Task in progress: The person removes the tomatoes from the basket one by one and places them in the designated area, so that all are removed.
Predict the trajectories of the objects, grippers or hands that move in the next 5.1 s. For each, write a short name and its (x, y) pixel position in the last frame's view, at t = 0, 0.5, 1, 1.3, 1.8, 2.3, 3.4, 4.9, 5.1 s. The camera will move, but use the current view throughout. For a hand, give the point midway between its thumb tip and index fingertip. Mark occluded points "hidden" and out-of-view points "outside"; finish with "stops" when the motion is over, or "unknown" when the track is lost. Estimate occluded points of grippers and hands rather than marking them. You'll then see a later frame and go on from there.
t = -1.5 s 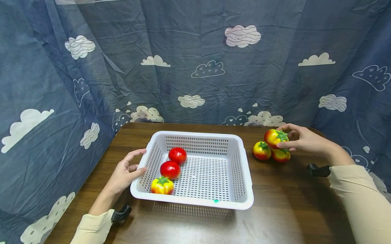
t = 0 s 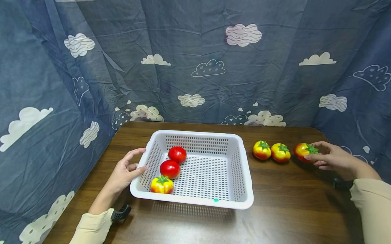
right hand: (312, 150) (311, 154) (309, 154) (308, 154) (310, 153) (311, 154) (308, 139) (226, 137) (216, 140)

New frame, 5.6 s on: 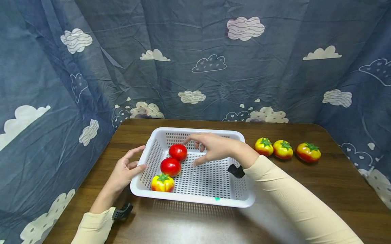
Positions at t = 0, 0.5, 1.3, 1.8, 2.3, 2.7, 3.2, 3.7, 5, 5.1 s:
yellow-red tomato with green stem: (162, 184) (162, 184) (162, 184) (161, 184) (162, 184) (164, 184) (168, 183) (171, 180) (185, 170) (187, 170)
right hand: (193, 154) (178, 169) (168, 179) (168, 183) (169, 184) (171, 183) (175, 181) (178, 178) (193, 168) (194, 168)

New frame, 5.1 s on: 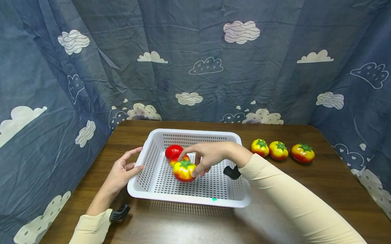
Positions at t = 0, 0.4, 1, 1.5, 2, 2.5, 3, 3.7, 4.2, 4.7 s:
yellow-red tomato with green stem: (185, 171) (188, 172) (199, 164) (214, 156) (229, 148) (241, 145) (250, 145) (259, 152) (261, 159) (263, 167)
right hand: (192, 168) (195, 169) (205, 162) (220, 154) (236, 146) (247, 143) (257, 143) (265, 150) (267, 157) (267, 165)

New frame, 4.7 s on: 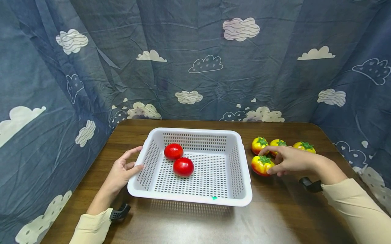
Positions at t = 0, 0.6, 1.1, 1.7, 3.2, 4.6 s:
right hand: (267, 163) (268, 166) (267, 166) (268, 165) (248, 141) (194, 164)

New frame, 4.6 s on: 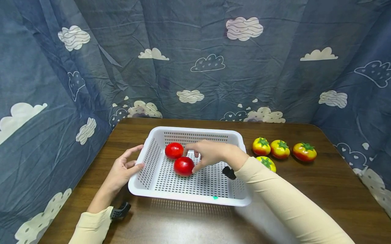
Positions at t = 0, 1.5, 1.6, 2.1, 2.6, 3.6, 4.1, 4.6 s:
yellow-red tomato with green stem: (184, 166) (179, 166) (179, 166) (179, 167) (180, 166) (192, 152) (202, 143) (214, 137)
right hand: (195, 164) (186, 166) (185, 166) (185, 165) (187, 163) (200, 148) (212, 140) (223, 130)

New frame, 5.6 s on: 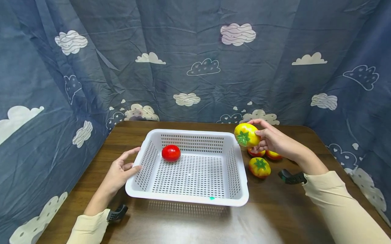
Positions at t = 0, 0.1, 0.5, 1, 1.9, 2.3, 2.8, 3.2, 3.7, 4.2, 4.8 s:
yellow-red tomato with green stem: (247, 135) (249, 136) (263, 139) (276, 147) (287, 162) (285, 169) (283, 173) stops
right hand: (256, 128) (259, 129) (272, 132) (284, 138) (296, 155) (293, 161) (289, 165) (290, 164) (291, 163) (294, 157) (273, 133)

